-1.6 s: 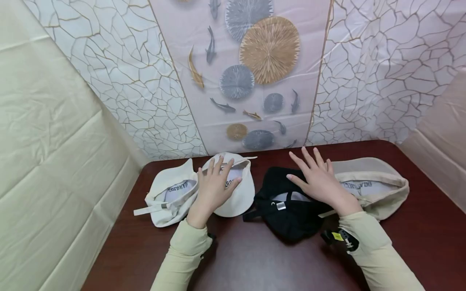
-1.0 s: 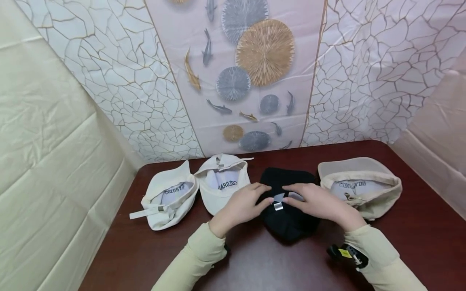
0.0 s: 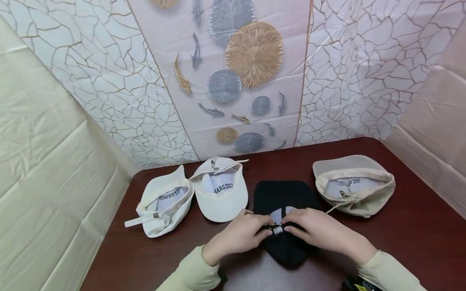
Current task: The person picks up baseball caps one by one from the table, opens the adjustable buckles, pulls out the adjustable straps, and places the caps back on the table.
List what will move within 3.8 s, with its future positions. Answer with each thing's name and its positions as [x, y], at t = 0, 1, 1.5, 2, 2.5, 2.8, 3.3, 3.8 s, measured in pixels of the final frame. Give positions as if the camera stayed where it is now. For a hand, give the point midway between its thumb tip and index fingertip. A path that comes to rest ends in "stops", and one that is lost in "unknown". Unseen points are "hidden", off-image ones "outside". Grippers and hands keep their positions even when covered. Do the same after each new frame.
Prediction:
right hand: [286, 226] [283, 236] [286, 237] [287, 237] [288, 237] [291, 236] [292, 235] [301, 226]

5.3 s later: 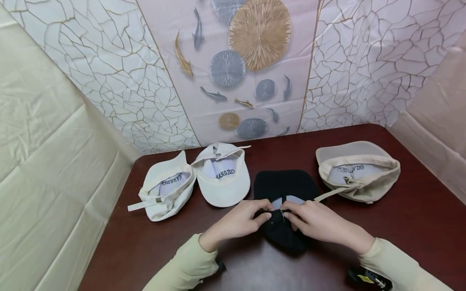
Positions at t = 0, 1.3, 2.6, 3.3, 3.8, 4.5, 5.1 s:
black baseball cap: [285, 207] [285, 205] [285, 211] [288, 214] stops
left hand: [277, 214] [278, 214] [279, 223] [280, 222] [281, 222] [281, 226] [281, 227]
right hand: [286, 214] [287, 213] [287, 214] [290, 212] [287, 219] [286, 228] [291, 221]

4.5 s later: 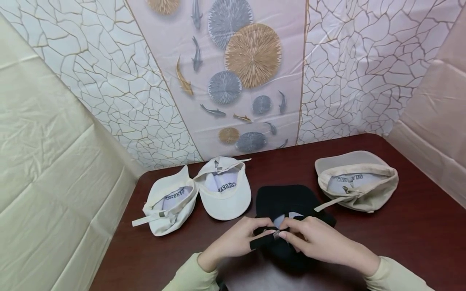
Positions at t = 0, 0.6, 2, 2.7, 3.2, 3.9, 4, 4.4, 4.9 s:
black baseball cap: [287, 223] [287, 225] [287, 225] [290, 229] [291, 230] [290, 234] [291, 235] [317, 249] [320, 241]
left hand: [280, 234] [279, 236] [277, 241] [277, 253] [275, 258] [275, 251] [274, 248] [269, 241] [264, 267]
right hand: [285, 236] [289, 229] [285, 239] [303, 209] [313, 228] [320, 237] [322, 233] [343, 216] [324, 204]

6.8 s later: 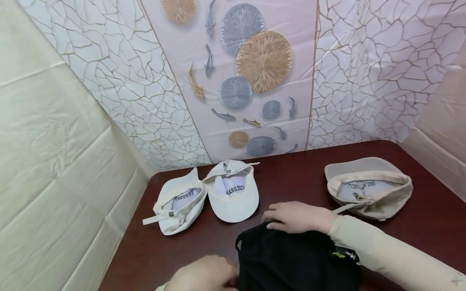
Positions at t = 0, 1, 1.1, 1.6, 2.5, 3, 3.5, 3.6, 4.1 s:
black baseball cap: [293, 259] [292, 258] [292, 258] [294, 251] [294, 197] [292, 187] [290, 183] stops
left hand: [238, 285] [264, 262] [265, 265] [268, 262] [292, 223] [294, 212] [294, 208] [294, 208] [288, 214]
right hand: [271, 224] [325, 267] [325, 269] [325, 255] [309, 173] [305, 165] [302, 162] [302, 162] [311, 179]

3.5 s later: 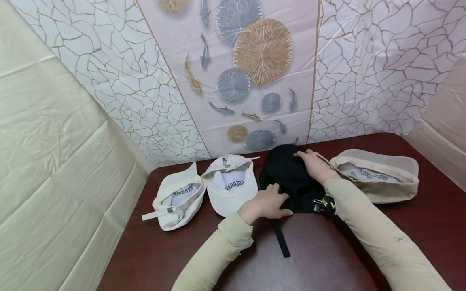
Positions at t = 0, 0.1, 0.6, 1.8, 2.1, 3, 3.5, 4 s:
white Colorado baseball cap: [231, 184] [231, 184] [231, 184] [231, 184] [231, 184] [231, 185] [236, 199] [244, 238]
left hand: [294, 204] [294, 204] [288, 210] [244, 215] [227, 211] unknown
right hand: [303, 157] [303, 157] [312, 175] [300, 212] [277, 199] [252, 205] [260, 224] [276, 271]

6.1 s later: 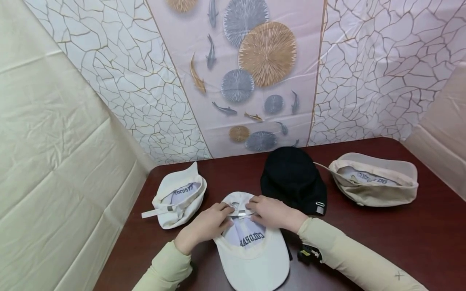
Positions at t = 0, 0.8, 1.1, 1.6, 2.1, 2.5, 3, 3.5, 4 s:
white Colorado baseball cap: [251, 241] [247, 236] [242, 203] [247, 208] [248, 209] [253, 211] [252, 206] [251, 206] [250, 210]
left hand: [238, 215] [231, 194] [230, 174] [237, 178] [240, 179] [250, 183] [246, 182] [242, 183] [239, 191]
right hand: [253, 212] [250, 194] [253, 172] [256, 170] [254, 174] stops

